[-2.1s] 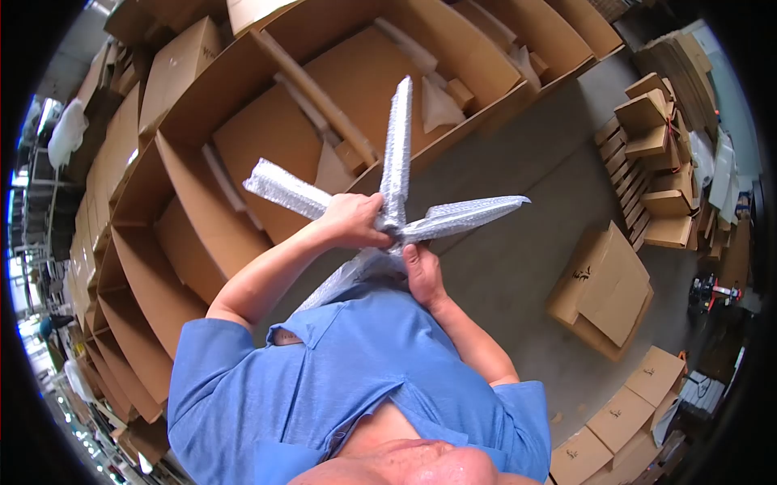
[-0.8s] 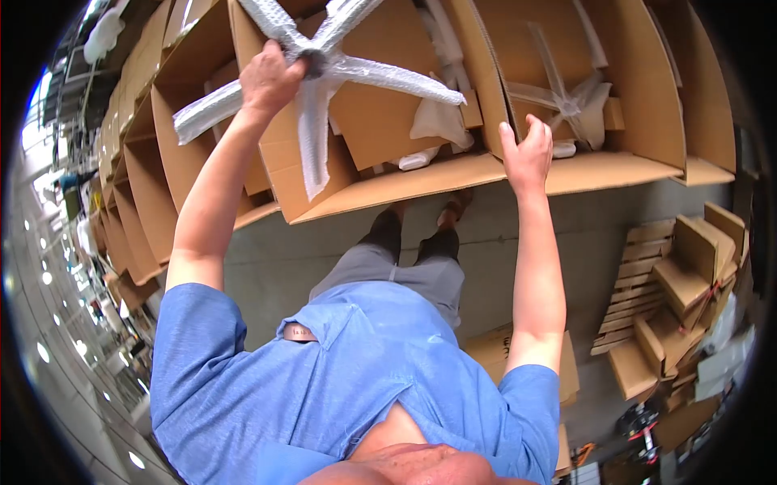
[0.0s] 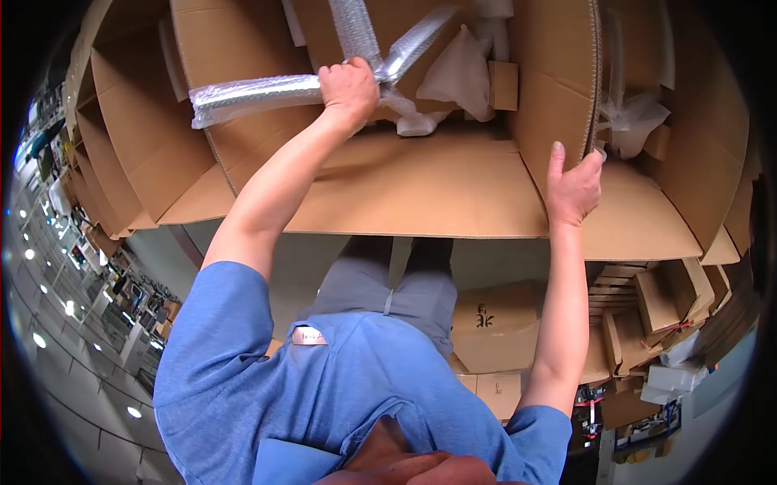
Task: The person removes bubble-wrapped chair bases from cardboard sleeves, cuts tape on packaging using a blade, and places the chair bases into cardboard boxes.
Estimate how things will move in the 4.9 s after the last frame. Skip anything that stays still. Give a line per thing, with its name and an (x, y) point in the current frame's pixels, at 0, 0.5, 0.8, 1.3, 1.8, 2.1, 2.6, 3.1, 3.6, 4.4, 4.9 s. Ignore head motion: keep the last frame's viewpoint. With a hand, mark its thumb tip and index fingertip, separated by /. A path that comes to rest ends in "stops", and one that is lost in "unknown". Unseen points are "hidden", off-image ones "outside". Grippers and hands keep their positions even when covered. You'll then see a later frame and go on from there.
bubble-wrapped chair base: (381, 80) (388, 74) (378, 68) (379, 63) (386, 81) (386, 82) (386, 84) (383, 93) stops
left hand: (370, 81)/(353, 71) (376, 69)/(369, 58) (373, 65)/(365, 51) (375, 60)/(367, 49) (382, 78)/(372, 66) (381, 80)/(372, 68) (381, 80)/(372, 69) (380, 90)/(372, 78) (385, 96)/(378, 84) (382, 136)/(364, 115) (452, 227)/(457, 199)
right hand: (557, 144)/(589, 151) (551, 143)/(580, 147) (549, 143)/(578, 145) (547, 140)/(566, 137) (545, 137)/(562, 135) (545, 139)/(566, 134) (417, 92)/(414, 86) (438, 98)/(434, 83) (442, 101)/(433, 82) (380, 171)/(378, 162) (536, 416)/(588, 448)

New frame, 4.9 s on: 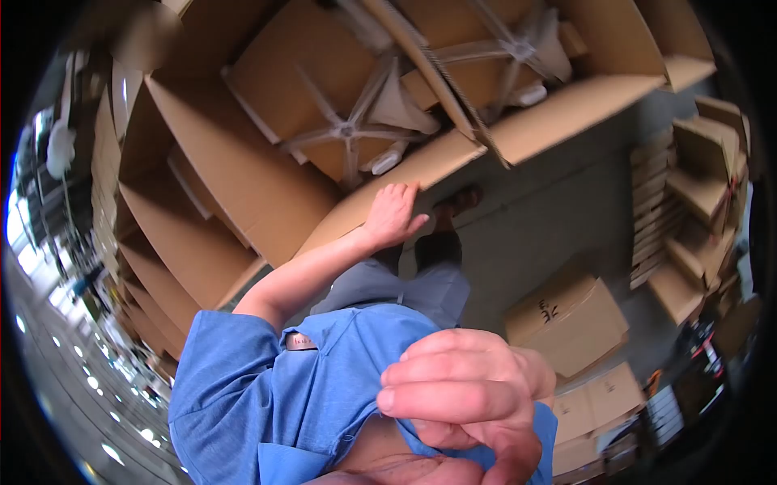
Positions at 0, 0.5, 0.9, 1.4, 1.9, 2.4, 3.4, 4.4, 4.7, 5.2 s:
left hand: (421, 213)/(413, 185) (404, 185)/(399, 165) (411, 178)/(400, 176) (553, 134)/(546, 132) (580, 100)/(576, 99) (646, 111)/(639, 103) (677, 59)/(672, 56) (697, 50)/(693, 47) (719, 82)/(719, 84) (723, 110)/(723, 117)
right hand: (425, 404)/(457, 476) (606, 367)/(614, 360) (614, 299)/(608, 302) (614, 250)/(607, 258) (613, 249)/(610, 256) (673, 210)/(669, 213) (702, 145)/(700, 147) (715, 131)/(714, 137) (722, 145)/(724, 157) (718, 145)/(718, 150)

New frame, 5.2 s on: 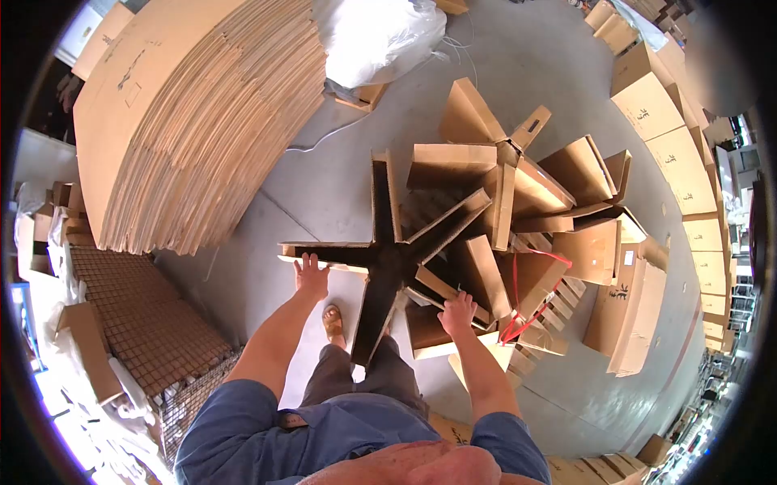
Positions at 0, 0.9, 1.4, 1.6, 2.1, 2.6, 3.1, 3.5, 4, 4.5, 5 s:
open star-shaped cardboard sleeve: (391, 261) (276, 213) (333, 104) (384, 73) outside outside outside outside outside outside outside
left hand: (321, 287)/(325, 267) (226, 243)/(224, 235) (247, 163)/(246, 137) (296, 143)/(297, 112) (331, 15)/(328, 19) outside outside outside outside outside outside
right hand: (440, 314)/(448, 306) (338, 244)/(348, 244) (398, 153)/(413, 154) (440, 112)/(452, 107) outside outside outside outside outside outside outside

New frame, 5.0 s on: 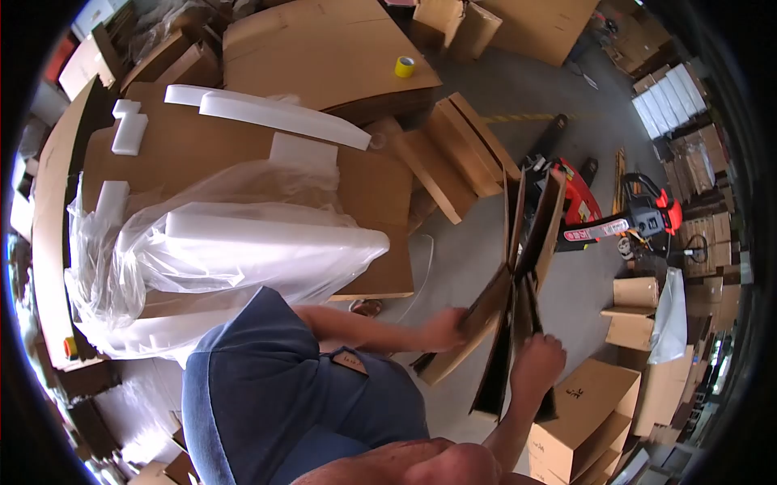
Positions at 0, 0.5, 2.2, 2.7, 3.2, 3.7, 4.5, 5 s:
open star-shaped cardboard sleeve: (516, 273) (462, 18) hidden hidden hidden hidden hidden hidden
left hand: (462, 337)/(467, 317) (411, 44)/(406, 41) (444, 469)/(442, 464) outside outside outside outside outside
right hand: (530, 341)/(531, 346) (478, 252)/(479, 230) (373, 456)/(371, 458) (355, 456)/(351, 454) (344, 483)/(334, 476) outside outside outside

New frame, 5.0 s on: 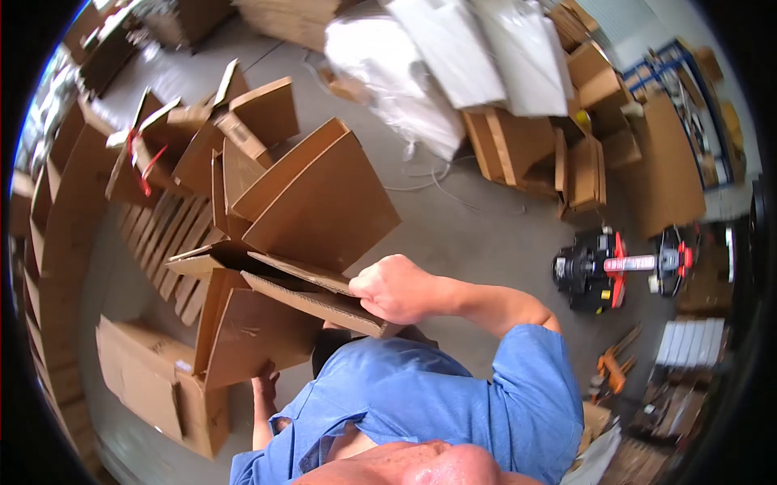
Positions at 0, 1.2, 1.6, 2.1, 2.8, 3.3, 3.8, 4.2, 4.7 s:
open star-shaped cardboard sleeve: (237, 257) (617, 65) (611, 19) (596, 43) hidden hidden hidden hidden hidden
left hand: (276, 368)/(264, 357) (548, 150)/(546, 140) (598, 88)/(586, 74) (457, 150)/(450, 145) (391, 151)/(383, 153) (311, 227)/(311, 231) (294, 165)/(294, 169) (243, 144)/(239, 155) (237, 147)/(236, 154)
right hand: (364, 299)/(371, 294) (643, 136)/(649, 132) (643, 61)/(648, 55) (548, 168)/(549, 170) (476, 130)/(475, 133) (417, 132)/(418, 134) (354, 90)/(357, 93) (335, 89)/(338, 92) (322, 93)/(326, 95)

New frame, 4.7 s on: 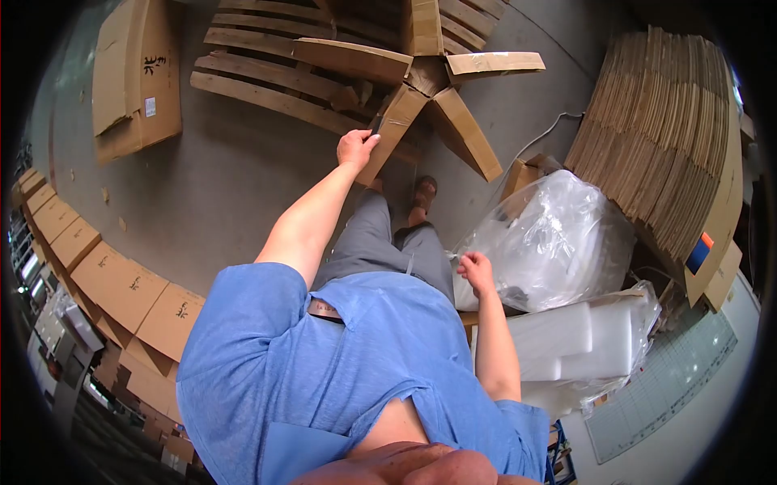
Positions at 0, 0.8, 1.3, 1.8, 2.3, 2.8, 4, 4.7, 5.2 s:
small metal blade: (375, 125) (430, 142) (448, 150) (368, 126) (369, 141) (412, 98) (436, 80) (440, 135) (435, 138)
left hand: (378, 137)/(371, 133) (429, 154)/(428, 158) (449, 155)/(442, 150) (374, 172)/(356, 164) (370, 168)/(357, 165) (377, 168)/(371, 180) (456, 120)/(439, 106) (431, 136)/(434, 136) (435, 143)/(435, 142)
right hand: (462, 255)/(462, 253) (483, 158)/(485, 146) (442, 137)/(451, 144) (376, 120)/(372, 118) (366, 128)/(365, 132) (409, 87)/(411, 85) (446, 79)/(446, 78) (441, 123)/(441, 120) (449, 108)/(440, 96)

